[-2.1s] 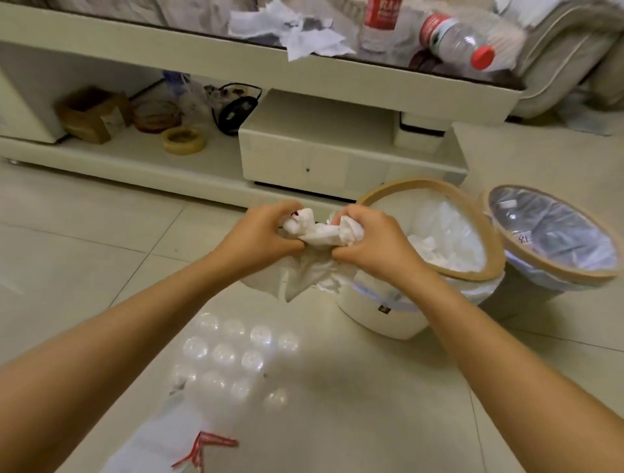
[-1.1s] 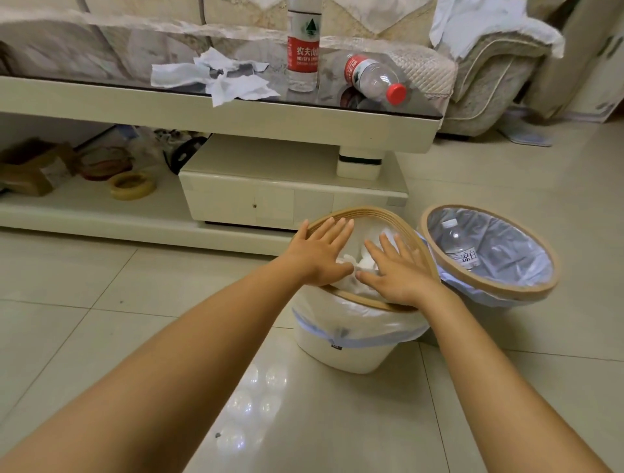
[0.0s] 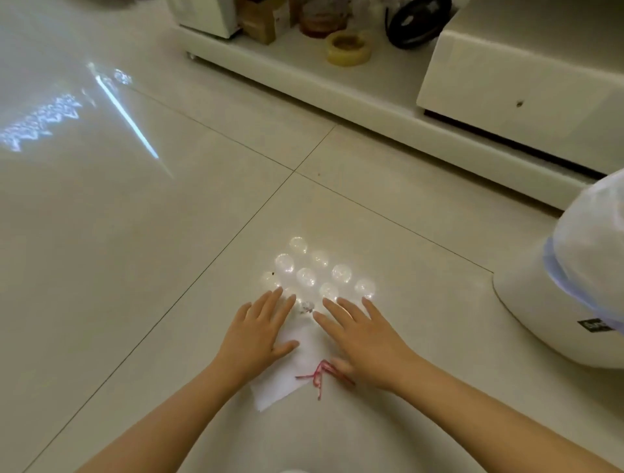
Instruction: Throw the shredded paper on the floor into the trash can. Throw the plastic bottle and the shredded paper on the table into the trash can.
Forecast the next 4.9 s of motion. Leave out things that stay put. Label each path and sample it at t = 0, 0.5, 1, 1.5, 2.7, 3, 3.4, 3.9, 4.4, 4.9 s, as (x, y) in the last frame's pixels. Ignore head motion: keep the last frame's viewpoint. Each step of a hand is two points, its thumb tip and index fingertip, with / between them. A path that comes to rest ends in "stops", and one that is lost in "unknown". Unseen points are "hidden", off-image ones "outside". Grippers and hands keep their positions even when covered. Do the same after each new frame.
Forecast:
white paper with red strip: (293, 366) (288, 370) (307, 361) (468, 230) (619, 156) stops
white triangular trash can: (575, 283) (575, 283) (575, 283) (575, 283) outside outside (611, 205) (587, 183) stops
left hand: (298, 340)/(286, 302) (303, 378)/(305, 316) (289, 353)/(296, 345) (484, 206)/(483, 197) outside outside outside/(620, 132) outside outside outside
right hand: (331, 364)/(320, 315) (334, 392)/(317, 358) (358, 394)/(349, 374) (527, 234)/(525, 230) outside outside outside outside outside outside

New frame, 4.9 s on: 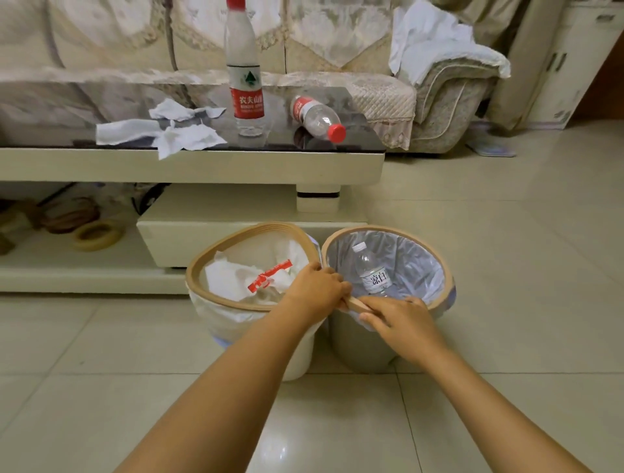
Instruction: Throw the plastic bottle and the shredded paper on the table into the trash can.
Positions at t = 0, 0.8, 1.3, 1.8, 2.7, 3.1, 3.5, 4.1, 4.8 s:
round gray trash can: (385, 293) (385, 272) stops
red-capped plastic bottle: (245, 73) (245, 73) (245, 73) (249, 87) (346, 152) (364, 227) (358, 257) (388, 270) (423, 286)
red-capped plastic bottle: (317, 118) (317, 118) (317, 118) (315, 127) (378, 132) (402, 177) (411, 270) (384, 290) (384, 290)
left hand: (345, 297)/(347, 286) (241, 177)/(237, 154) (231, 24)/(228, 8) (259, 8)/(250, 10) (343, 33)/(336, 52) (364, 138)/(356, 140) (371, 177)/(362, 180) (319, 130)/(316, 136) (158, 68)/(160, 64)
right hand: (362, 310)/(354, 302) (323, 176)/(319, 163) (321, 78)/(322, 72) (321, 129)/(326, 112) (408, 41)/(409, 47) (450, 86)/(445, 73) (448, 168)/(445, 158) (391, 85)/(387, 92) (203, 64)/(201, 53)

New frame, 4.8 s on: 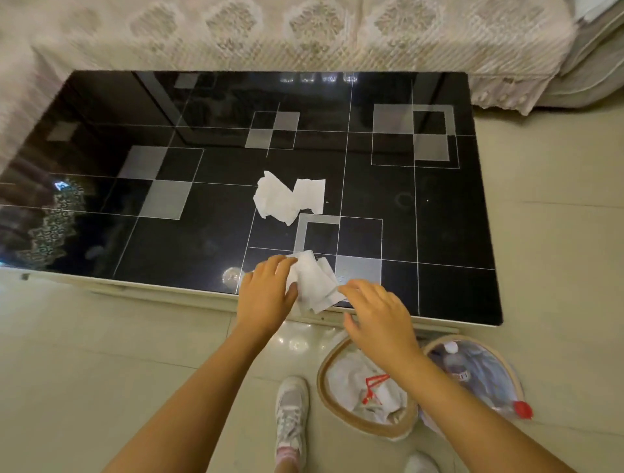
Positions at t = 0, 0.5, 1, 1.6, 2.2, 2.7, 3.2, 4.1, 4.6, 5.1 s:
torn white tissue: (288, 197) (287, 192) (291, 197) (303, 227) (352, 325) (354, 354) (388, 360) (374, 353) (371, 367) (371, 367)
folded white tissue pieces: (307, 281) (291, 276) (301, 288) (325, 296) (385, 398) (378, 404) stops
left hand: (297, 282)/(293, 259) (298, 217)/(297, 194) (304, 208)/(301, 192) (297, 224)/(307, 225) (351, 325)/(361, 326) (341, 361)/(360, 358) (356, 382)/(368, 356) (346, 378)/(352, 366) (344, 377)/(349, 365) (371, 382)/(376, 358)
right hand: (348, 318)/(342, 293) (276, 287)/(299, 259) (270, 297)/(284, 273) (320, 281)/(327, 269) (393, 367)/(392, 359) (401, 387)/(399, 366) (414, 393)/(419, 370) (376, 374)/(382, 355) (365, 412)/(367, 400) (411, 403)/(410, 384)

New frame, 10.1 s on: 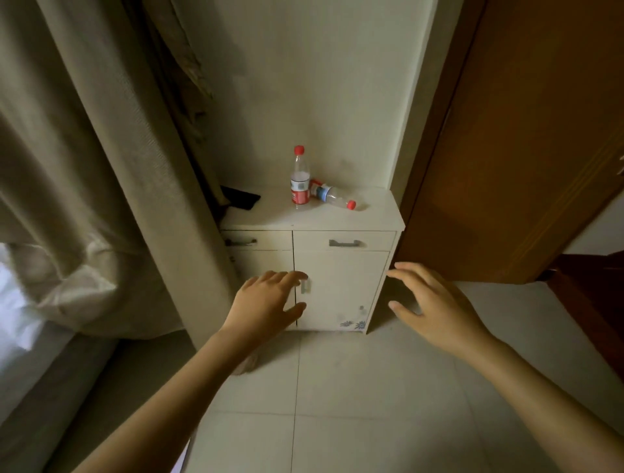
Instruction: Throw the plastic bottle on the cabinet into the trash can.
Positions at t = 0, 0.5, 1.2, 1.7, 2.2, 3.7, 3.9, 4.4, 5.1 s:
red-capped plastic bottle: (300, 178) (300, 178) (301, 179) (297, 189) (259, 199) hidden hidden hidden hidden
red-capped plastic bottle: (331, 196) (331, 196) (329, 192) (315, 190) (295, 181) hidden hidden hidden hidden
left hand: (307, 300)/(306, 269) (297, 225)/(290, 209) (308, 154)/(295, 138) (294, 154)/(280, 154) (258, 162)/(241, 164) unknown
right hand: (392, 303)/(389, 271) (349, 211)/(344, 195) (352, 210)/(344, 196) (333, 197)/(320, 183) (303, 170)/(295, 162) unknown

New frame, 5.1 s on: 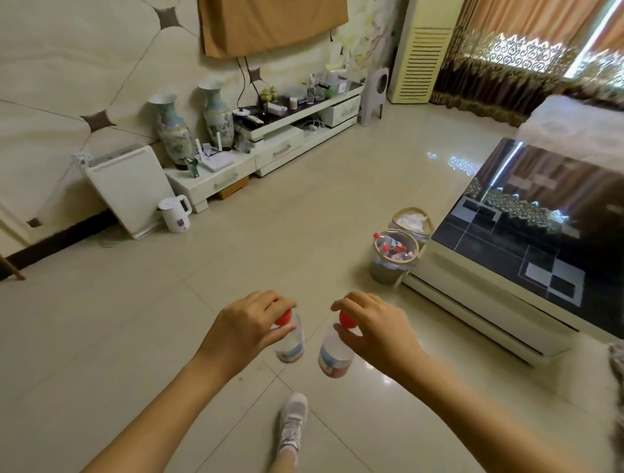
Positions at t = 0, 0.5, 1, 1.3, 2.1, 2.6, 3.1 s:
red-capped plastic bottle: (288, 337) (338, 211) (387, 177) (401, 175) (404, 213) (403, 222) (397, 226)
red-capped plastic bottle: (337, 349) (369, 226) (404, 189) (416, 185) (412, 220) (411, 233) (405, 238)
left hand: (290, 332)/(292, 307) (345, 203)/(344, 198) (390, 172)/(389, 171) (403, 172)/(402, 169) (403, 212)/(405, 210) (400, 222)/(405, 222) (392, 224)/(394, 225)
right hand: (333, 330)/(332, 310) (373, 219)/(377, 208) (408, 189)/(410, 181) (421, 185)/(422, 180) (415, 219)/(416, 219) (413, 232)/(414, 232) (408, 237)/(411, 238)

